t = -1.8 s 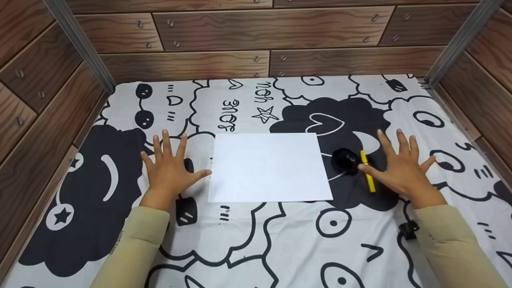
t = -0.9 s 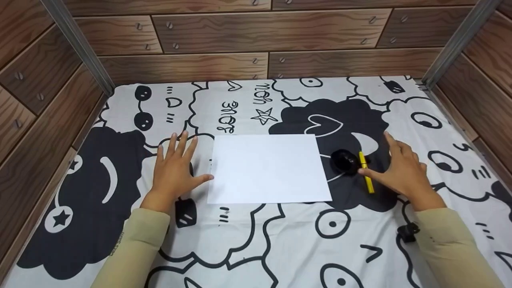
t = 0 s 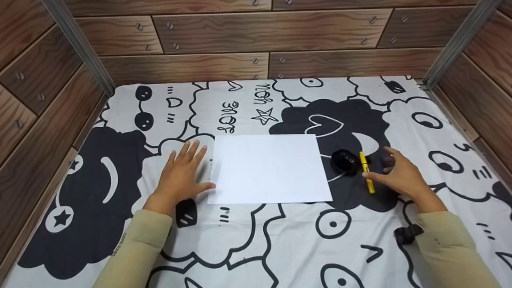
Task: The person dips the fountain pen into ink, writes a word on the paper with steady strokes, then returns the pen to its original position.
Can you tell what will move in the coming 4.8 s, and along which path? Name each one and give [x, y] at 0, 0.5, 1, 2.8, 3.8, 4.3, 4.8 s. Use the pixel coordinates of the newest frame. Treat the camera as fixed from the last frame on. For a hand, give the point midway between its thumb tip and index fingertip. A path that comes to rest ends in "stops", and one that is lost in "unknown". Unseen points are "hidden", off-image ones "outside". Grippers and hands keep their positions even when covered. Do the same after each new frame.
yellow fountain pen: [366, 171] [366, 171] [366, 171] [375, 167] [380, 155] [383, 156] [390, 161]
left hand: [219, 169] [222, 175] [224, 181] unknown
right hand: [379, 163] [376, 170] [373, 173] [376, 171] [380, 158] [385, 159] [386, 159]

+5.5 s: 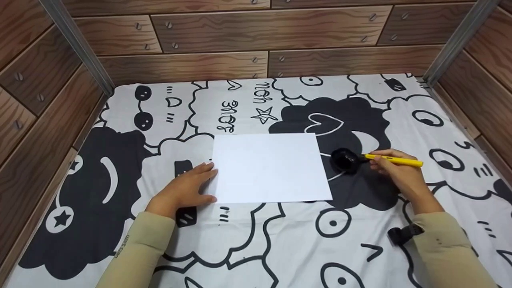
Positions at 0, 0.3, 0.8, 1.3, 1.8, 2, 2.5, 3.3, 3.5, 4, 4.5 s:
yellow fountain pen: [393, 160] [392, 159] [385, 157] [375, 155] [368, 155] [367, 156] [365, 157] [365, 157] [365, 157] [366, 157] [371, 152]
right hand: [376, 159] [375, 160] [368, 157] [360, 158] [354, 161] [353, 161] [352, 163] [352, 163] [352, 163] [353, 163] [355, 156]

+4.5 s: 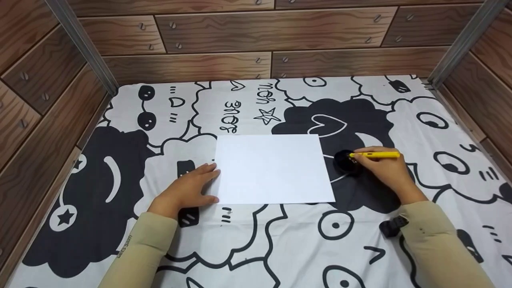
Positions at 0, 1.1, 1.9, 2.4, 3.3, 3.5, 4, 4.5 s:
yellow fountain pen: [374, 154] [363, 146] [324, 139] [305, 139] [277, 143] [271, 144] [266, 147] [266, 150]
right hand: [358, 158] [347, 146] [312, 142] [295, 142] [269, 149] [265, 151] [261, 155] [262, 159]

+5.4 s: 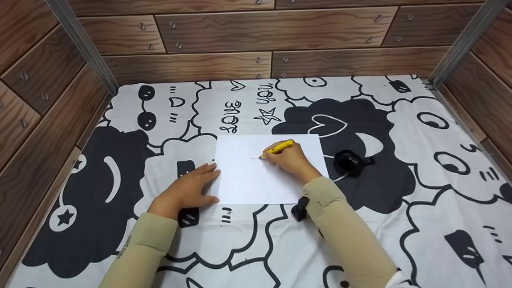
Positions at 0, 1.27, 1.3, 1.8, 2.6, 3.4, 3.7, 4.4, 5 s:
yellow fountain pen: [276, 150] [305, 148] [306, 148] [309, 147] [293, 140] [288, 141] [288, 142] [288, 148] [285, 154]
right hand: [272, 158] [299, 156] [300, 156] [303, 155] [288, 147] [283, 148] [283, 149] [283, 157] [280, 164]

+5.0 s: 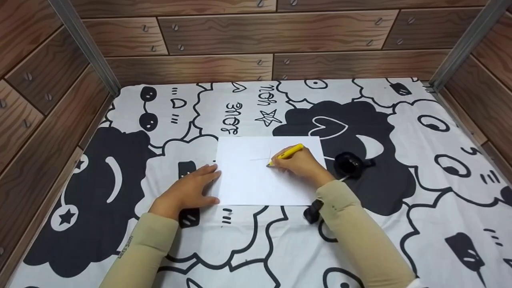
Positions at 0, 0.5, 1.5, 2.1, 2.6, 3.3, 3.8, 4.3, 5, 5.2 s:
yellow fountain pen: [286, 155] [281, 160] [268, 167] [275, 156] [285, 148] [288, 149] [289, 151] [292, 155] [297, 161] [300, 163]
right hand: [281, 165] [277, 171] [265, 178] [269, 165] [279, 155] [284, 157] [284, 160] [287, 164] [292, 171] [293, 173]

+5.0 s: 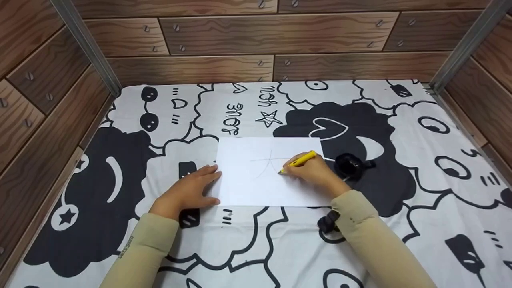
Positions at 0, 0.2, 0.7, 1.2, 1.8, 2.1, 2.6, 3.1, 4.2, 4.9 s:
yellow fountain pen: [298, 162] [300, 164] [305, 167] [307, 168] [309, 164] [311, 162] [318, 159] [327, 158] [355, 159] [373, 159]
right hand: [292, 172] [294, 174] [299, 177] [300, 179] [300, 173] [301, 169] [306, 165] [315, 163] [341, 161] [358, 160]

